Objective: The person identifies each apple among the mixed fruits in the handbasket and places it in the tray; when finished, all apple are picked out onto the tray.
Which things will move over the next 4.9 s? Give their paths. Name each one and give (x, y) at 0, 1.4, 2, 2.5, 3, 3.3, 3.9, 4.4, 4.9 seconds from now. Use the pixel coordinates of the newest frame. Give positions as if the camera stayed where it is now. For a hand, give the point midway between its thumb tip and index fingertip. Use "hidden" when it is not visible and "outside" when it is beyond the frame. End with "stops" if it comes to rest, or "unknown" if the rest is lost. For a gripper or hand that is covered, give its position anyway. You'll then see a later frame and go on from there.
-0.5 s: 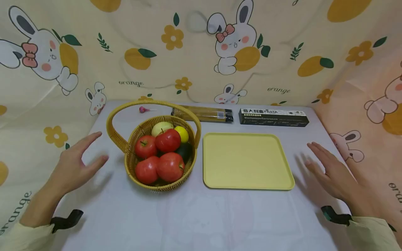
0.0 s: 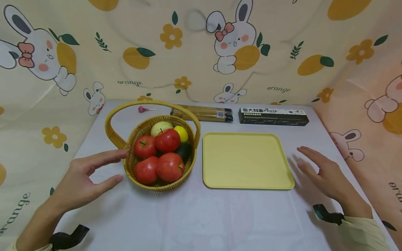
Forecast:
red apple: (170, 167) (177, 161) (223, 150) (261, 153) (264, 144) (267, 144) stops
left hand: (129, 166) (186, 162) (230, 149) (266, 150) (269, 143) (271, 143) (266, 150) (222, 165) (160, 158)
right hand: (301, 156) (286, 155) stops

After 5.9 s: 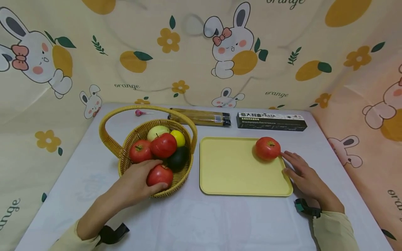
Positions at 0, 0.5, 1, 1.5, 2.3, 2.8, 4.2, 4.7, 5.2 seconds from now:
red apple: (159, 177) (159, 176) (160, 174) (190, 167) (231, 160) (247, 149) (243, 147) stops
left hand: (170, 174) (170, 174) (169, 175) (197, 166) (236, 158) (253, 147) (247, 146) (245, 154) (203, 163)

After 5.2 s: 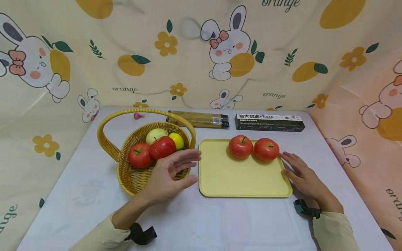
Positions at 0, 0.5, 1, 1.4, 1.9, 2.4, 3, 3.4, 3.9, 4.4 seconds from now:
dark red apple: (163, 149) (163, 149) (163, 149) (167, 150) (175, 159) (175, 160) (169, 153) (176, 159) (209, 169) (242, 173)
left hand: (202, 165) (154, 157) (156, 151) (167, 149) (177, 153) (179, 156) (173, 151) (180, 159) (212, 168) (246, 172)

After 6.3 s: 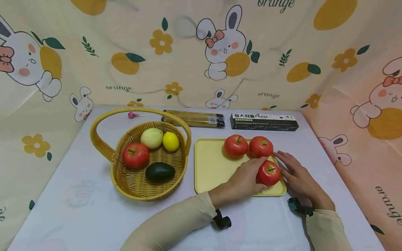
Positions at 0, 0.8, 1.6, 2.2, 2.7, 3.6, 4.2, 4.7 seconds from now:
red apple: (136, 155) (136, 155) (136, 155) (136, 155) (138, 156) (146, 160) (151, 162) (150, 158)
left hand: (269, 173) (239, 182) (152, 159) (145, 153) (147, 152) (153, 159) (156, 161) (156, 158)

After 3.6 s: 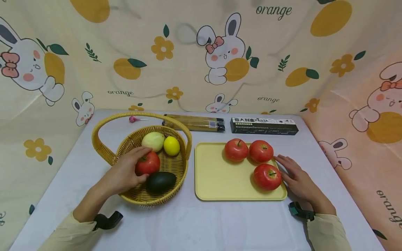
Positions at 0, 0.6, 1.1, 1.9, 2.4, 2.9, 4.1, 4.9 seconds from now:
red apple: (147, 163) (152, 165) (151, 161) (164, 171) (205, 184) (233, 184) (241, 178) (241, 177)
left hand: (154, 162) (157, 165) (157, 161) (173, 170) (213, 183) (242, 182) (248, 175) (244, 177)

